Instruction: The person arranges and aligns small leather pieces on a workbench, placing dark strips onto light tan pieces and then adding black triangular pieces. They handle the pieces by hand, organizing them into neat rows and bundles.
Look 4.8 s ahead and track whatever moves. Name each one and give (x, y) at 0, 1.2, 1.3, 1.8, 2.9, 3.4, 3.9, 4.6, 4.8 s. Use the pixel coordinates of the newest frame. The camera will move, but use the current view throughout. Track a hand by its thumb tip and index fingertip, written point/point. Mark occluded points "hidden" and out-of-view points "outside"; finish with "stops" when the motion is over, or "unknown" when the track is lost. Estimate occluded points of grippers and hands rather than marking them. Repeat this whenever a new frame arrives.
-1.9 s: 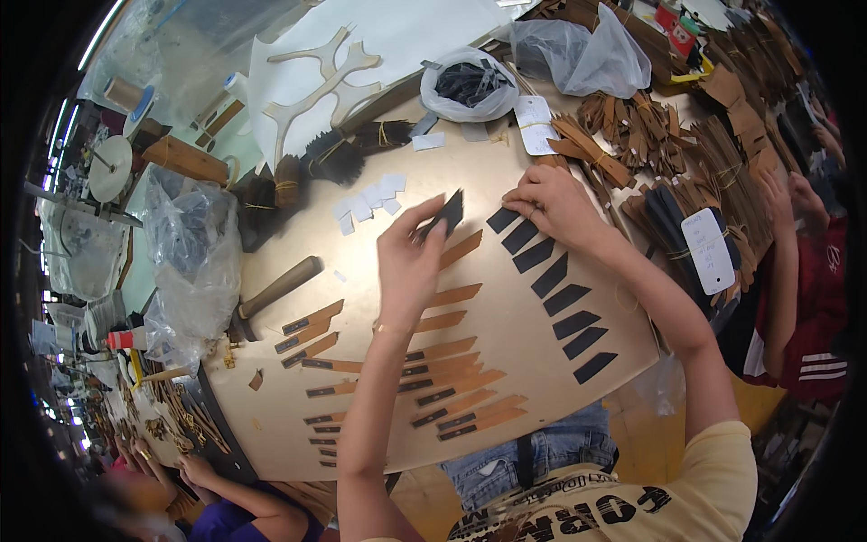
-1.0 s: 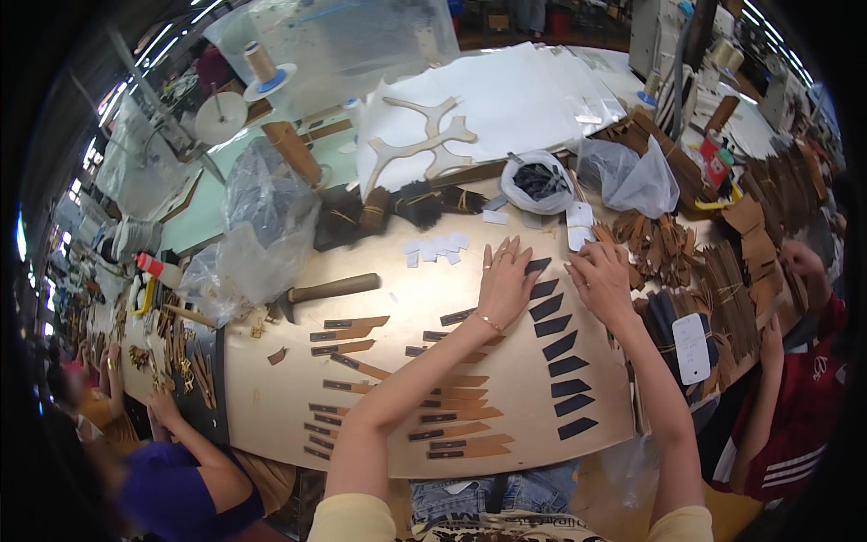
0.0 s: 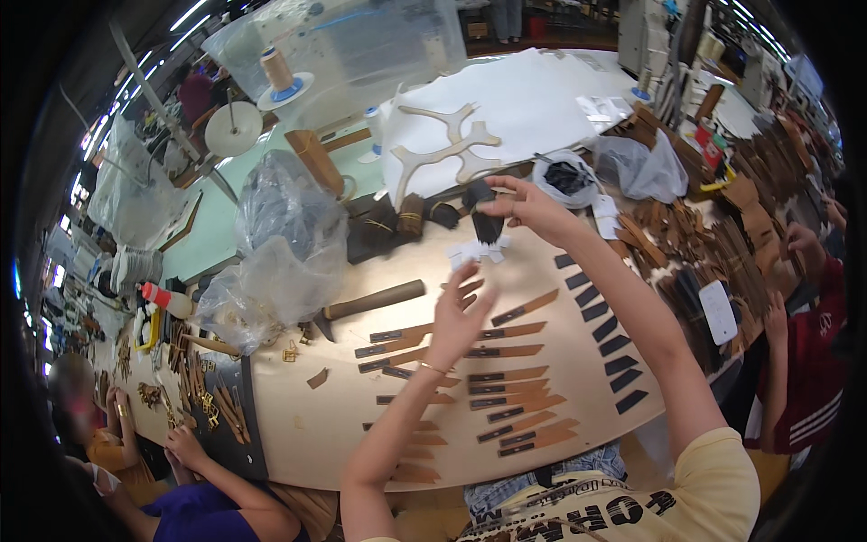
bundle of black leather pieces: (485, 213) (504, 270) (502, 272) (501, 279) (507, 299) (513, 270) (504, 256) (524, 356) (534, 362)
bundle of black leather pieces with brown edges: hidden (499, 211) (506, 223) (515, 231) (494, 228) stops
pile of small white patches: (477, 252) (477, 252) (477, 252) (477, 252) (460, 255) (457, 248) stops
yellow rubber band: hidden hidden hidden (497, 271) (504, 298) (509, 269) (500, 255) (526, 360) (537, 367)
yellow rubber band: hidden (505, 213) (510, 223) (514, 231) (497, 228) stops
left hand: (493, 287)/(477, 261) (500, 263)/(483, 272) (500, 266)/(480, 277) (505, 283)/(489, 267) (466, 269)/(468, 243) (511, 288)/(500, 255) (474, 249)/(486, 235) (560, 376)/(499, 302) (562, 386)/(523, 314)
right hand: (486, 210)/(483, 185) (503, 205)/(489, 202) (510, 216)/(498, 215) (523, 245)/(500, 209) (500, 254)/(484, 199) (535, 239)/(526, 209) (524, 276)/(526, 243) (558, 363)/(548, 338) (563, 373)/(562, 355)

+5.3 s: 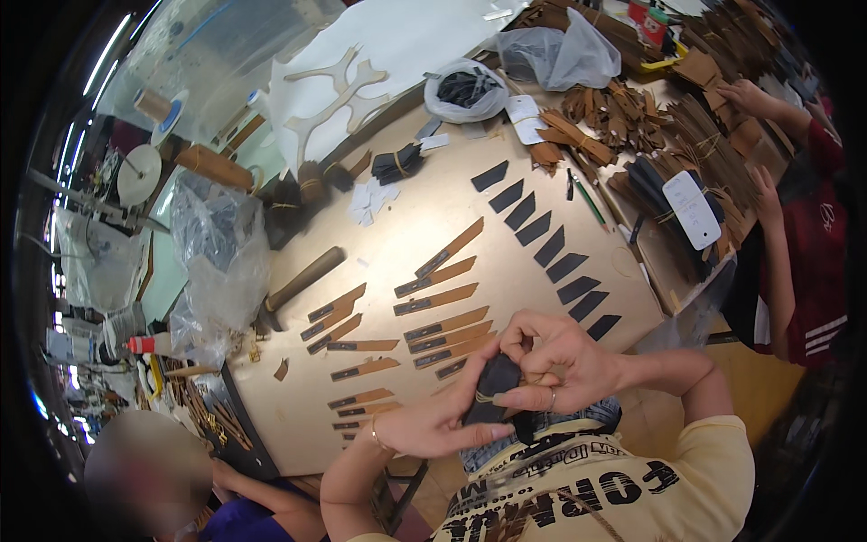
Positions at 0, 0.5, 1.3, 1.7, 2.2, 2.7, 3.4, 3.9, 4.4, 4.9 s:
bundle of black leather pieces: (493, 389) (447, 364) (413, 245) (397, 209) (414, 184) stops
bundle of black leather pieces with brown edges: (397, 164) (397, 164) (397, 164) (397, 164) (397, 164) (397, 164) (401, 167) (384, 148) (349, 146) (460, 110)
yellow rubber band: (398, 164) (398, 164) (398, 164) (398, 164) (398, 164) (400, 165) (403, 167) (381, 156) (349, 140) (448, 85)
left hand: (503, 437)/(494, 335) (467, 398)/(441, 310) (434, 233)/(397, 224) (423, 205)/(385, 202) (430, 215)/(392, 184) (413, 209)/(395, 178) (379, 179)/(365, 156) (370, 144)/(377, 142) (347, 149)/(366, 134) (445, 118)/(484, 118)
right hand: (507, 406)/(561, 379) (628, 220)/(627, 219) (539, 217)/(534, 150) (427, 236)/(398, 192) (434, 193)/(410, 170) (433, 196)/(405, 158) (411, 175)/(399, 150) (394, 155)/(374, 131) (387, 144)/(377, 124) (498, 65)/(499, 47)

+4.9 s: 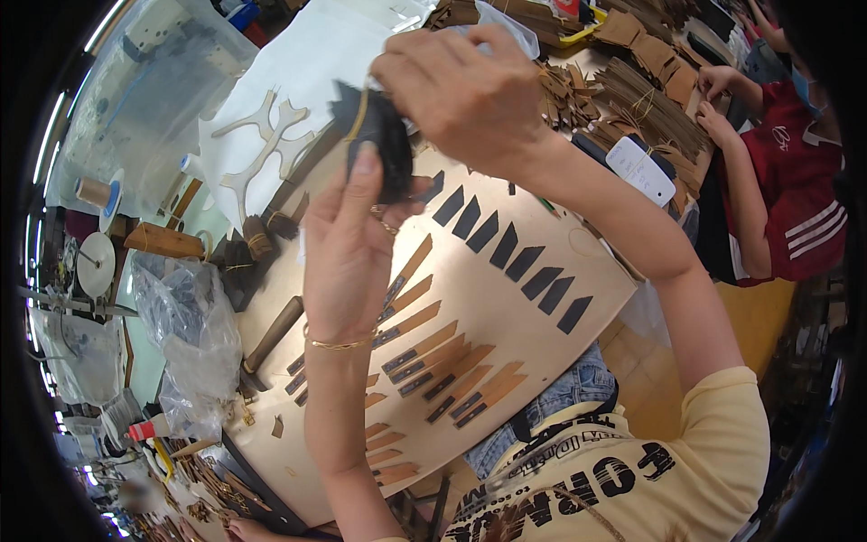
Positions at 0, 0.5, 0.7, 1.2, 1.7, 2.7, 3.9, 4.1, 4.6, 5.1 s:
bundle of black leather pieces with brown edges: (375, 138) (284, 199) (327, 188) (336, 198) (339, 197) (329, 194) stops
left hand: (356, 155)/(400, 142) (289, 205)/(279, 196) (325, 192)/(320, 187) (337, 215)/(327, 197) (332, 218)/(317, 187) (431, 232)/(429, 218) (396, 325)/(396, 298) (425, 396)/(423, 377) (353, 286)/(340, 263) (344, 223)/(324, 208)
right hand: (405, 81)/(402, 62) (610, 229)/(615, 231) (606, 240)/(607, 235) (373, 181)/(370, 168) (394, 192)/(391, 181) (446, 195)/(440, 192) (449, 197)/(440, 189) (486, 272)/(481, 265) (363, 219)/(357, 196) (341, 198)/(345, 194)

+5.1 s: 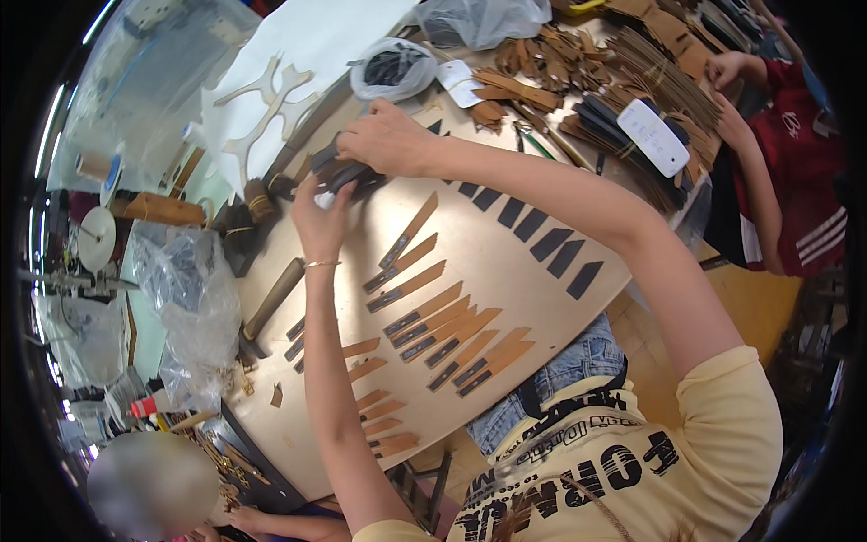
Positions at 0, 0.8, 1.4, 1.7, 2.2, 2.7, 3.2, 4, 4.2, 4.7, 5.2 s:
tan leather strip with dark insert: (494, 369) (494, 369) (502, 359) (534, 353) (518, 239) (521, 217) stops
left hand: (348, 184)/(327, 170) (461, 343)/(463, 324) (485, 377)/(489, 368) (502, 370)/(505, 359) (500, 252)/(496, 242) (505, 244)/(497, 244) (502, 245)/(497, 248) (500, 243)/(497, 245) (498, 243)/(496, 247) (504, 259)/(500, 235) (505, 268)/(504, 239)
right hand: (344, 156)/(348, 153) (618, 294)/(607, 286) (604, 322)/(606, 310) (539, 364)/(529, 332) (526, 226)/(516, 196) (527, 217)/(510, 176) (523, 216)/(516, 171) (521, 215)/(517, 172) (521, 215)/(517, 172) (520, 218)/(520, 176) (533, 193)/(532, 155)

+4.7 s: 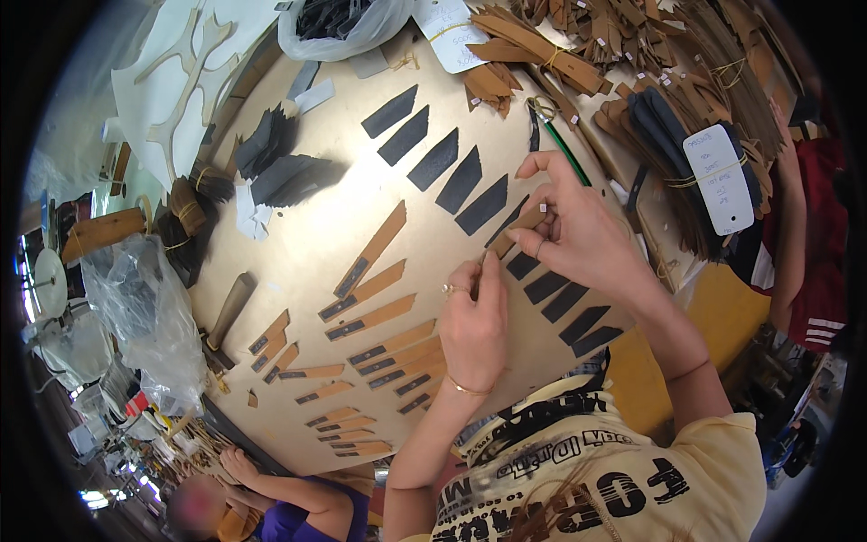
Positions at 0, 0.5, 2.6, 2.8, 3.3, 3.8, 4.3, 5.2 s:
left hand: (491, 278)/(490, 251) (491, 287)/(494, 254) (506, 252)/(498, 241) (507, 257)/(496, 252) (497, 249)/(483, 227) (257, 202)/(244, 196) (282, 253)/(276, 237) (459, 269)/(483, 245)
right hand: (519, 236)/(526, 178) (541, 206)/(549, 149) (525, 231)/(529, 224) (526, 224)/(532, 219) (526, 226)/(529, 221) (525, 223)/(531, 221) (521, 229)/(528, 224) (517, 232)/(527, 226)

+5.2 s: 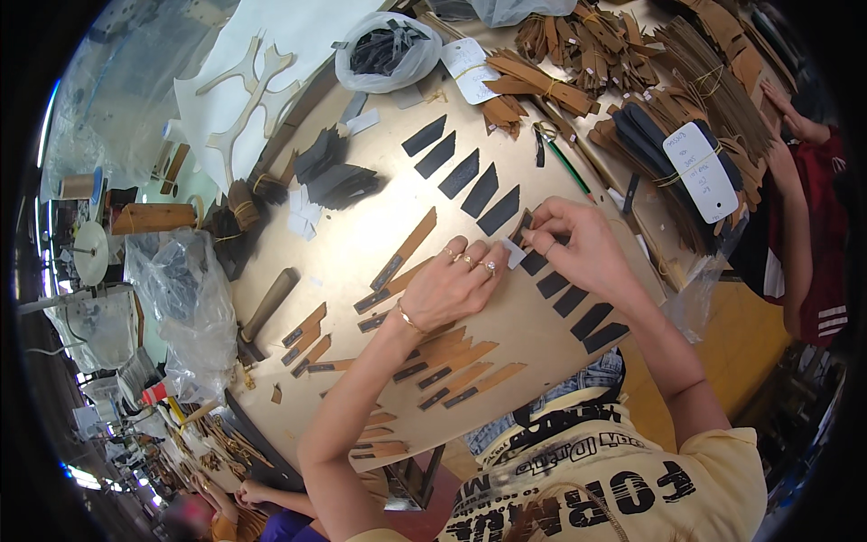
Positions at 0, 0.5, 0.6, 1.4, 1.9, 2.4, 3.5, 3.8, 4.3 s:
tan leather strip with dark insert: (523, 229) (524, 228) (533, 221) (534, 219) (529, 217) (519, 226) (520, 219) (529, 226) (539, 215)
left hand: (481, 272)/(502, 250) (480, 271)/(501, 252) (479, 272)/(498, 255) (485, 256)/(494, 239) (485, 260)/(499, 239) (494, 263)/(504, 246) (482, 259)/(501, 236) (485, 256)/(493, 235) (482, 248)/(492, 224)
right hand: (530, 236)/(539, 232) (531, 240)/(532, 230) (535, 270)/(521, 243) (509, 267)/(514, 248) (533, 220)/(543, 229) (531, 229)/(540, 241) (529, 217)/(535, 225) (535, 264)/(519, 245) (532, 264)/(514, 238)

